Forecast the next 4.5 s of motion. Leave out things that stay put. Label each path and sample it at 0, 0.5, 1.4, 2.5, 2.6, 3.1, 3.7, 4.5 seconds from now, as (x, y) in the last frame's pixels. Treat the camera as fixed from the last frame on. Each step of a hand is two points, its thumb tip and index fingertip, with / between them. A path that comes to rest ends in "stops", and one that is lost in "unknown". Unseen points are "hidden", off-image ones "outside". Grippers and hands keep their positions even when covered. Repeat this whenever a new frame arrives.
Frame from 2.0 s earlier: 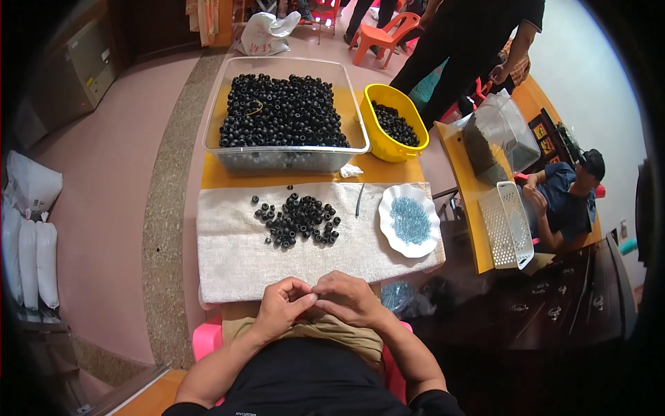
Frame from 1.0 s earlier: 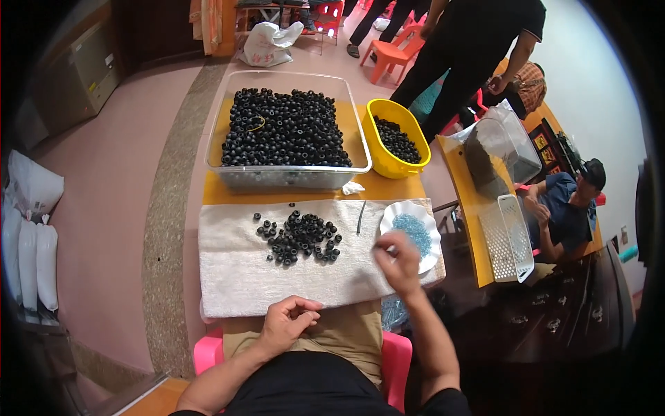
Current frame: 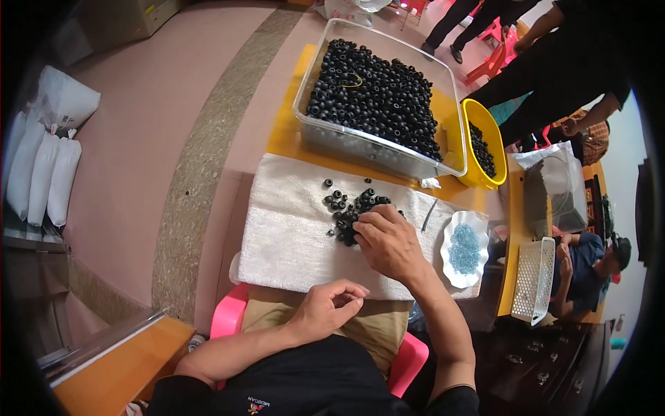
black bead: (327, 183) (327, 183) (327, 183) (327, 183) (327, 183) (328, 181) (345, 266) hidden
left hand: (358, 301)/(361, 296) (359, 299)/(362, 293) (359, 296)/(363, 289) (357, 293)/(360, 287) (358, 293)/(360, 287) (358, 292)/(359, 287) (337, 262)/(345, 254) (345, 277)/(352, 269)
right hand: (362, 238)/(358, 227) (355, 237)/(353, 228) (356, 213)/(353, 204) (346, 217)/(352, 204) (347, 218)/(352, 205) (333, 185)/(334, 177) (349, 275)/(351, 263) (352, 284)/(359, 274)

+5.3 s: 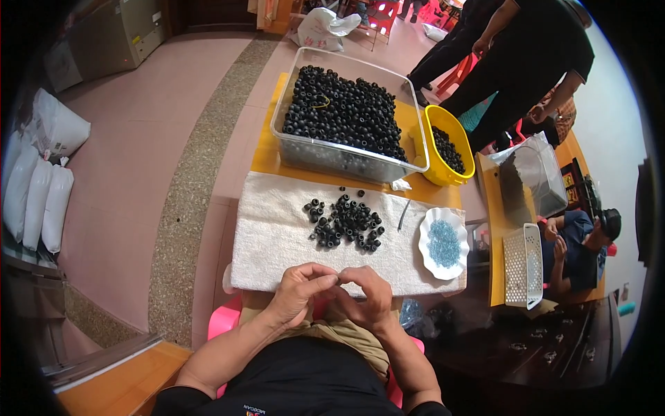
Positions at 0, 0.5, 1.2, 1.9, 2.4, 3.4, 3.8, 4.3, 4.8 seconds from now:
right hand: (336, 287)/(343, 276) (341, 290)/(347, 276) (343, 291)/(349, 280) (355, 262)/(358, 248) (390, 135)/(391, 129) (371, 150)/(366, 145) (379, 185)/(376, 178) (378, 231)/(375, 225) (344, 215)/(341, 206)

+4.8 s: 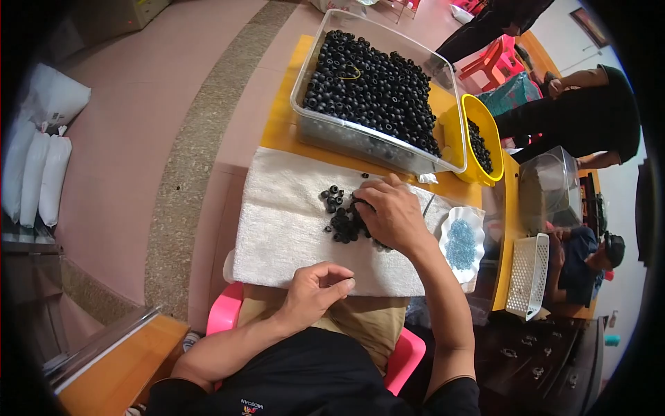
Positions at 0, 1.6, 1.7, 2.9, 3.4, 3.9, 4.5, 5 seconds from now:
right hand: (364, 206)/(362, 195) (355, 280)/(356, 272) (355, 281)/(357, 273) (359, 298)/(362, 294) (356, 295)/(359, 288) (359, 283)/(362, 279) (364, 289)/(367, 286) (365, 291)/(366, 287)

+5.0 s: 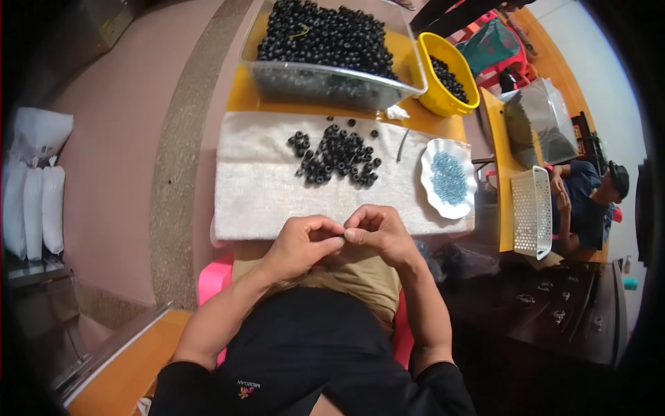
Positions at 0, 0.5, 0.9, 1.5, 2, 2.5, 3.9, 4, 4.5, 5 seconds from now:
black bead: hidden (345, 239) (345, 239) (346, 235) (347, 241) (351, 235) hidden hidden (364, 204) (364, 204)
right hand: (348, 233)/(349, 230) (348, 238)/(351, 235) (348, 239)/(351, 235) (355, 236)/(353, 233) (352, 243)/(351, 242) (356, 242)/(356, 227) (369, 206)/(368, 200) (368, 208)/(368, 201) (410, 200)/(411, 192) (432, 188)/(432, 185)

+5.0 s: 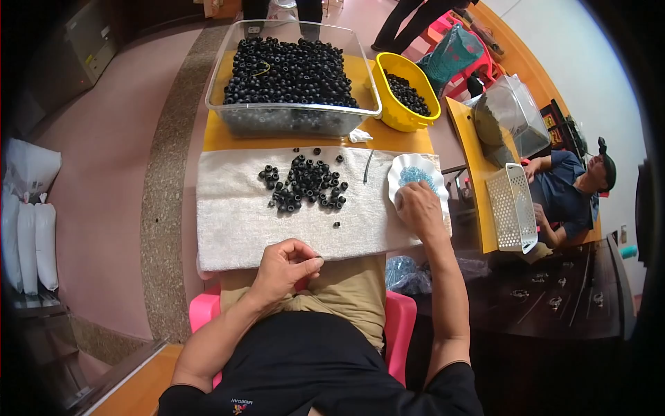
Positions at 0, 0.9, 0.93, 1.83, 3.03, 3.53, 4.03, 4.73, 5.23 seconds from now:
left hand: (318, 261)/(315, 258) (320, 264)/(317, 260) (320, 264)/(317, 260) (319, 262)/(316, 260) (319, 263)/(315, 260) (319, 265)/(316, 261) (319, 266)/(316, 262) (324, 266)/(324, 262) (324, 270)/(325, 267)
right hand: (404, 201)/(403, 198) (403, 198)/(404, 198) (403, 198)/(404, 198) (404, 196)/(404, 196) (411, 192)/(404, 187) (410, 196)/(406, 190) (414, 196)/(414, 191) (332, 264)/(330, 263) (331, 270)/(331, 269)

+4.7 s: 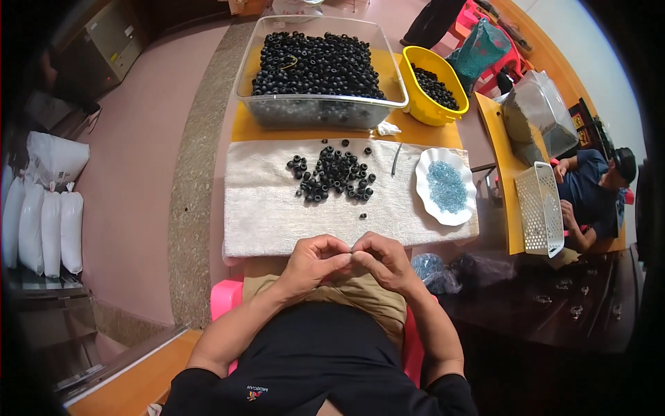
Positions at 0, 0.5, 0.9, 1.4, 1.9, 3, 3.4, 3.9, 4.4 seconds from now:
black bead: (363, 215) (363, 215) (363, 215) (364, 217) hidden hidden hidden hidden (354, 246)
right hand: (356, 255)/(354, 255) (355, 262)/(355, 261) (348, 262)/(349, 257) (370, 217)/(371, 213) (367, 230)/(363, 223) (366, 232)/(362, 225) (368, 232)/(362, 225) (365, 227)/(363, 223) (359, 247)/(367, 239)

